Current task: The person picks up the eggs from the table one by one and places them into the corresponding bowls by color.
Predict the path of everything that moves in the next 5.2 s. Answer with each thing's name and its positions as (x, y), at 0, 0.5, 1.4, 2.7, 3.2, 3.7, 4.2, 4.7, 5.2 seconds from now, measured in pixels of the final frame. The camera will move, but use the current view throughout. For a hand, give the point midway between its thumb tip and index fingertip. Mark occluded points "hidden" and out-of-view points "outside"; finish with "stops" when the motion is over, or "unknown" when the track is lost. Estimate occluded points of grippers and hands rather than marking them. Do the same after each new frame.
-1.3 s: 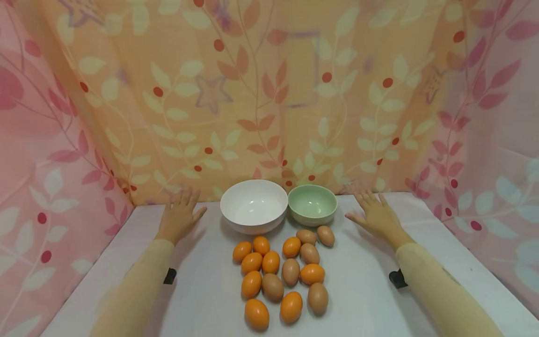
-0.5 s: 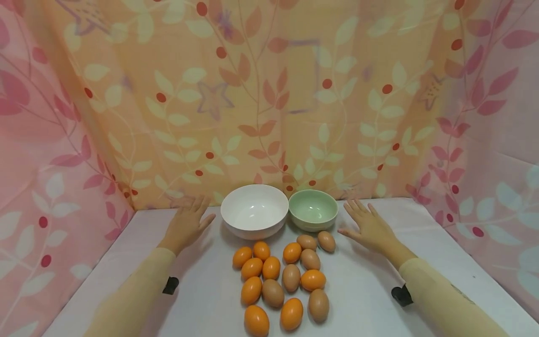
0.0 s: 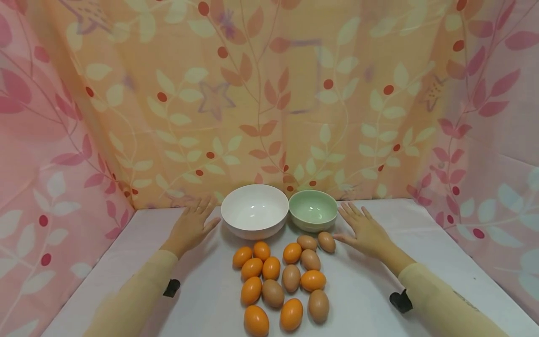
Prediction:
right hand: (337, 224) (328, 228) (321, 229) (334, 224) (331, 226) (330, 229) (329, 234) (327, 238) (326, 239)

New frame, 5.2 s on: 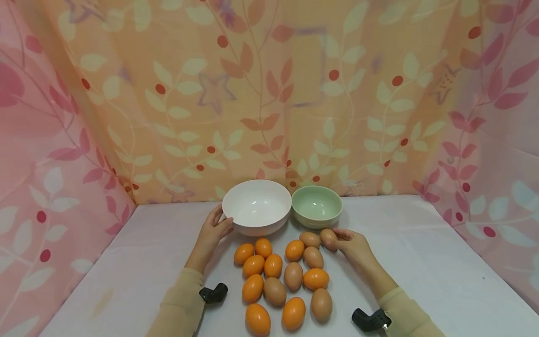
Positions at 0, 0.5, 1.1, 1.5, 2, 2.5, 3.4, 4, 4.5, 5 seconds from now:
brown egg: (329, 240) (330, 240) (331, 239) (332, 235) (332, 232) (333, 230) (324, 226) (319, 215) (317, 209) (313, 207)
right hand: (329, 236) (330, 236) (331, 236) (332, 232) (334, 230) (333, 227) (324, 222) (320, 210) (316, 205) (314, 203)

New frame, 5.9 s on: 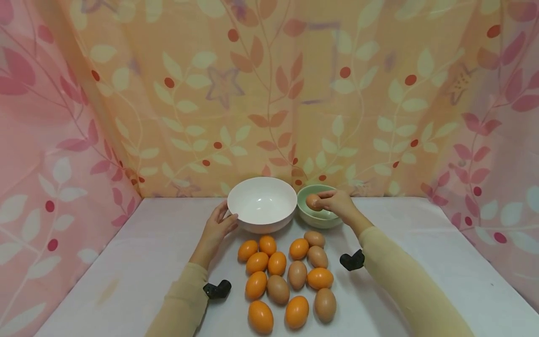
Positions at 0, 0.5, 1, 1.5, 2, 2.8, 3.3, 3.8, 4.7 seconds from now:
right hand: (314, 199) (309, 201) (308, 206) (309, 207) (308, 208) (309, 208) (311, 200) (315, 202) (320, 226)

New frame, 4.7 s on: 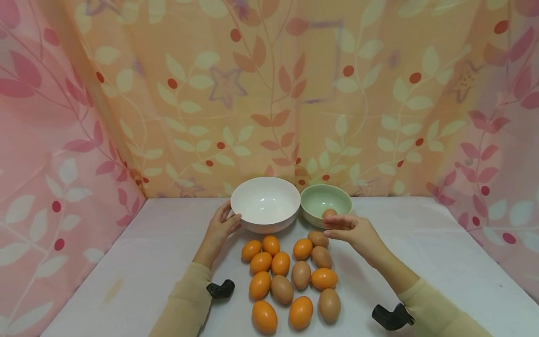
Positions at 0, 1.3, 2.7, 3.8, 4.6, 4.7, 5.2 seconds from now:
brown egg: (322, 257) (322, 257) (319, 258) (322, 248) (324, 220) (324, 217) (324, 201)
right hand: (324, 226) (325, 245) (318, 257) (321, 247) (324, 216) (325, 213) (324, 199)

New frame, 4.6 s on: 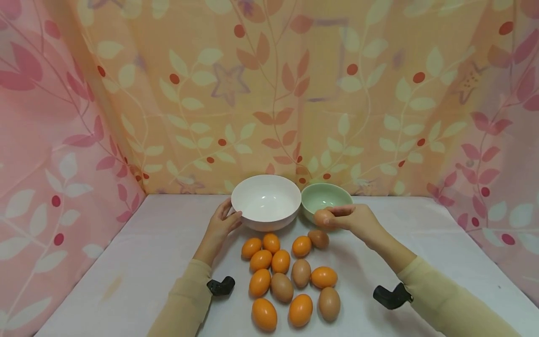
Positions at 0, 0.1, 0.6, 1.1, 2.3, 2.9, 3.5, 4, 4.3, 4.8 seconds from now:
brown egg: (325, 219) (325, 216) (325, 200) (322, 196) (321, 193) (319, 196) (317, 201) (316, 203) stops
right hand: (325, 215) (326, 212) (325, 197) (322, 192) (320, 189) (319, 193) (317, 198) (316, 201) (317, 196) (323, 201)

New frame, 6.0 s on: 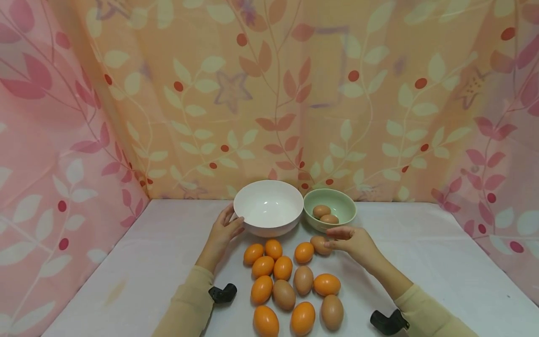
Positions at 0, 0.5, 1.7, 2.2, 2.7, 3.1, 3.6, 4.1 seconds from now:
brown egg: (321, 245) (321, 245) (324, 245) (325, 235) (324, 214) (322, 210) (319, 211) (316, 213)
right hand: (325, 239) (325, 242) (325, 243) (325, 232) (325, 213) (323, 206) (320, 207) (316, 211)

